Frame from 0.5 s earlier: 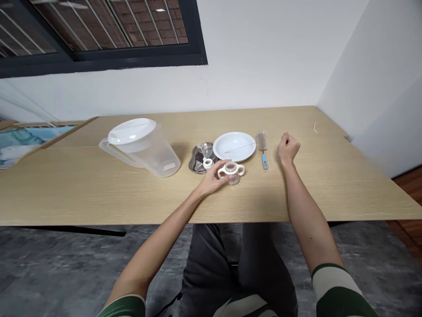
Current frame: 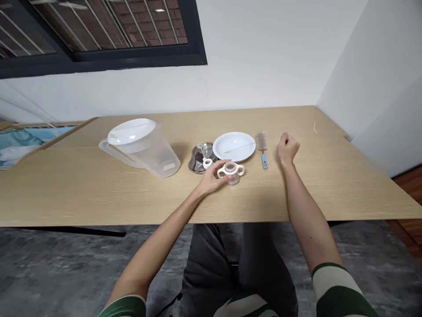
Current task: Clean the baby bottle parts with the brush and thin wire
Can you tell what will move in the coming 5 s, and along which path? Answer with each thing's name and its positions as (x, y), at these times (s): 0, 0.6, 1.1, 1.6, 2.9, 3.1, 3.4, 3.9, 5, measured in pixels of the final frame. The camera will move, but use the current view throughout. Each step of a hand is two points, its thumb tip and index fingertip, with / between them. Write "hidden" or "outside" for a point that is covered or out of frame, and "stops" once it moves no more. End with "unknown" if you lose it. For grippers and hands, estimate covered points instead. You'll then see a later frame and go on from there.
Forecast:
left hand: (233, 178)/(231, 162) (234, 177)/(232, 163) (234, 177)/(232, 163) (234, 178)/(232, 161) (186, 130)/(180, 131) (187, 138)/(184, 140) (194, 143)/(194, 142) (192, 143)/(194, 147) (199, 146)/(199, 147)
right hand: (286, 133)/(283, 144) (286, 133)/(283, 144) (286, 133)/(283, 144) (286, 133)/(283, 144) (285, 134)/(283, 145) (283, 134)/(280, 145) (267, 146)/(269, 154) (264, 150)/(269, 156) (268, 142)/(268, 149)

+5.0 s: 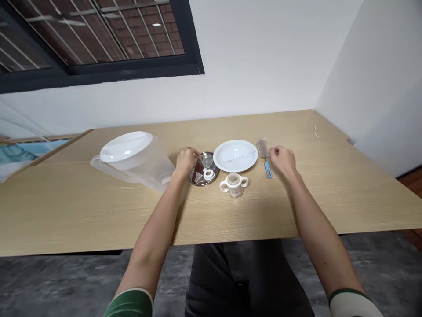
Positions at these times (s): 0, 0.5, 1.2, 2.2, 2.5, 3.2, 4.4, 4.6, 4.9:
clear bottle insert with straw: (198, 158) (196, 156) (194, 148) (225, 164) (233, 176) stops
left hand: (200, 156)/(200, 156) (195, 156)/(196, 156) (195, 153)/(187, 146) (227, 171)/(223, 156) (233, 183)/(237, 170) (233, 183)/(241, 172) (209, 165)/(202, 166) (211, 170)/(203, 167) (211, 179)/(209, 170)

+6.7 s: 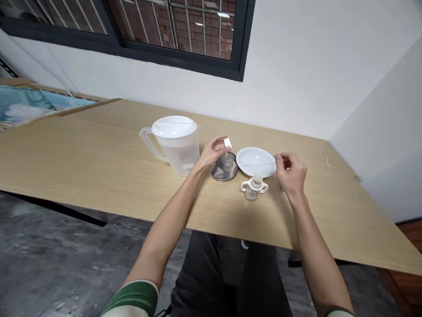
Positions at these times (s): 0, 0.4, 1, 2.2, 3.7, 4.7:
white screw collar ring: (228, 143) (227, 142) (226, 141) (236, 154) (238, 152) (234, 153)
clear silicone nipple: (219, 173) (219, 173) (222, 166) (236, 154) stops
left hand: (230, 149)/(227, 137) (230, 146)/(227, 138) (229, 144)/(227, 136) (232, 158)/(240, 147) (232, 158)/(238, 149) (229, 155)/(236, 148)
right hand: (278, 157)/(276, 160) (227, 172)/(225, 174) (226, 172)/(221, 172) (236, 157)/(240, 147) (237, 153)/(238, 154) (240, 150)/(234, 151)

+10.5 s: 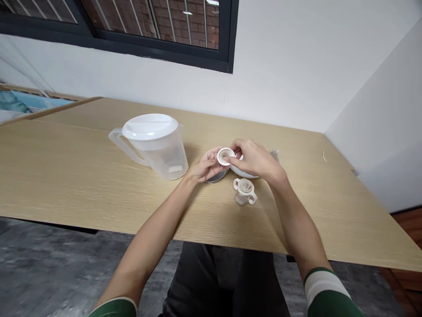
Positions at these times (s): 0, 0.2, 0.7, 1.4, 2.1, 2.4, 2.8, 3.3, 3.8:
left hand: (220, 161)/(228, 151) (220, 160)/(228, 151) (220, 161)/(229, 150) (220, 161)/(229, 150) (222, 162)/(229, 148) (221, 160)/(230, 148) (219, 147)/(226, 151) (224, 157)/(230, 150) (246, 193)/(250, 181)
right hand: (227, 158)/(231, 156) (226, 157)/(231, 157) (226, 157)/(232, 157) (227, 156)/(232, 157) (229, 155)/(234, 156) (228, 154)/(233, 156) (230, 145)/(231, 159) (226, 162)/(229, 153) unknown

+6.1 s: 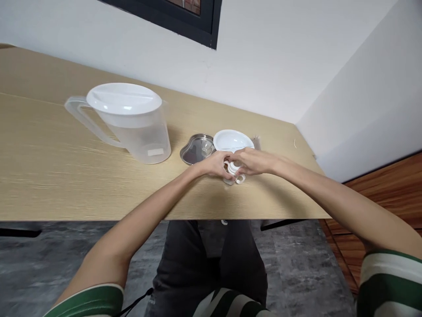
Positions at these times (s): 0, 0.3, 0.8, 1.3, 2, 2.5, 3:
left hand: (234, 178)/(236, 165) (236, 179)/(237, 162) (238, 181)/(235, 157) stops
right hand: (238, 172)/(232, 167) (228, 168)/(238, 164) (231, 174)/(235, 157) (226, 165)/(237, 168) (228, 167)/(239, 166) (240, 179)/(230, 165) (229, 172)/(240, 167)

